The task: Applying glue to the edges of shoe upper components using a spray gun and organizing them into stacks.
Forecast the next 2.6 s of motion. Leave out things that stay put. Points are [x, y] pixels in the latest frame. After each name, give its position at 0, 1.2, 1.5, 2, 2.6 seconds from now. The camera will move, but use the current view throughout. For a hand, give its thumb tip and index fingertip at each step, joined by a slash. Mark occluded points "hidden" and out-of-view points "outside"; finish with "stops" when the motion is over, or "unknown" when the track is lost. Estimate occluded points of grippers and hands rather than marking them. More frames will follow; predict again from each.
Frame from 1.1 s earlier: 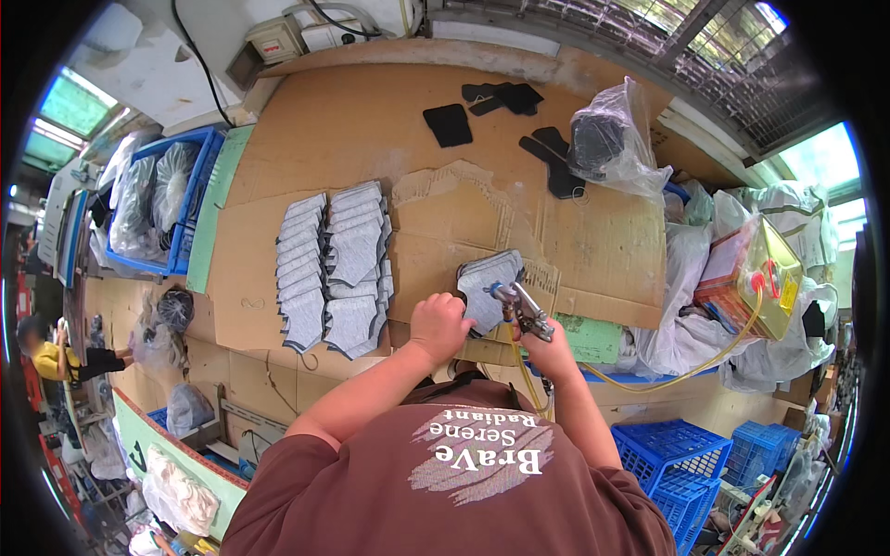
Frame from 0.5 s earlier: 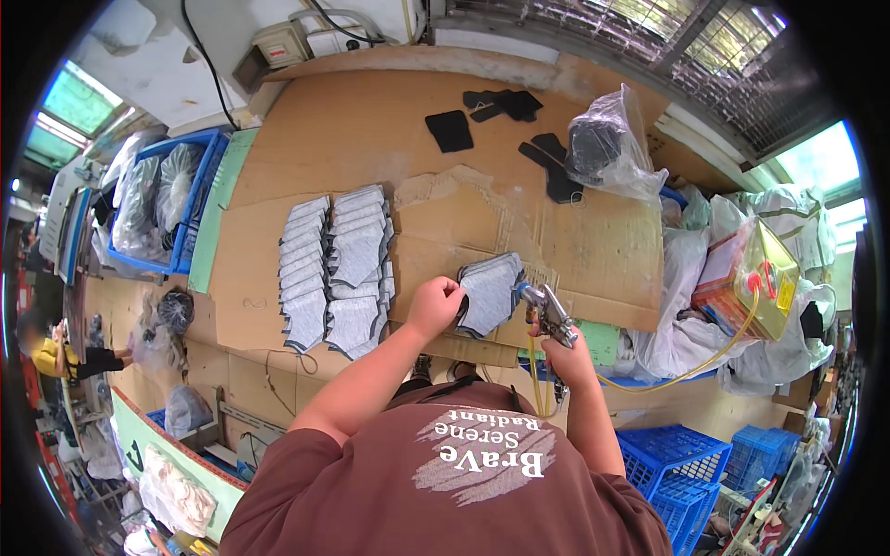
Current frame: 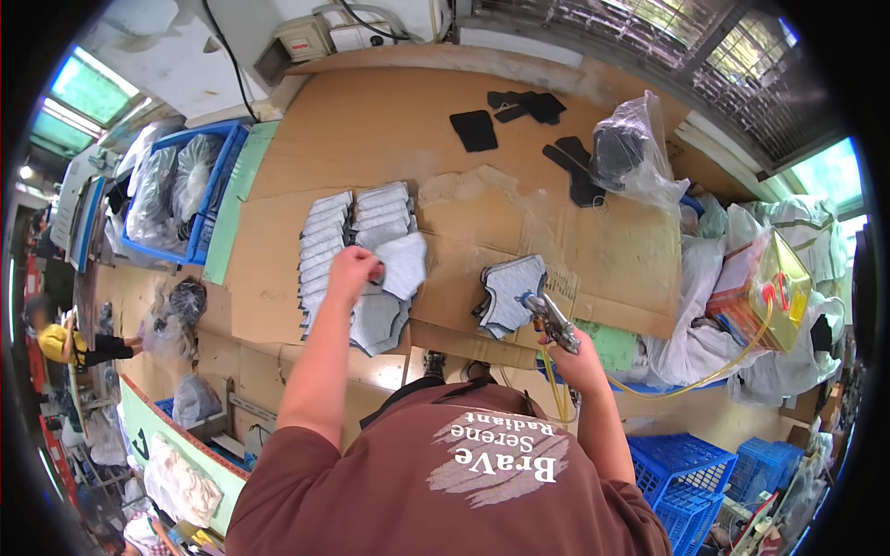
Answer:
metal glue spray gun with yellow hose: [553, 321] [552, 301] [564, 298] [548, 312] [531, 315]
gray fabric shoe upper piece: [400, 264] [380, 261] [380, 261] hidden hidden
gray fabric shoe upper piece: [509, 297] [509, 297] [512, 298] [383, 266] [376, 268]
left hand: [375, 261]/[375, 261] [498, 327]/[483, 320] [497, 323]/[485, 323] [366, 290]/[360, 282] [494, 337]/[482, 325]
right hand: [552, 349]/[544, 339] [542, 327]/[540, 316] [555, 325]/[553, 315] [547, 339]/[540, 328] [533, 340]/[527, 328]

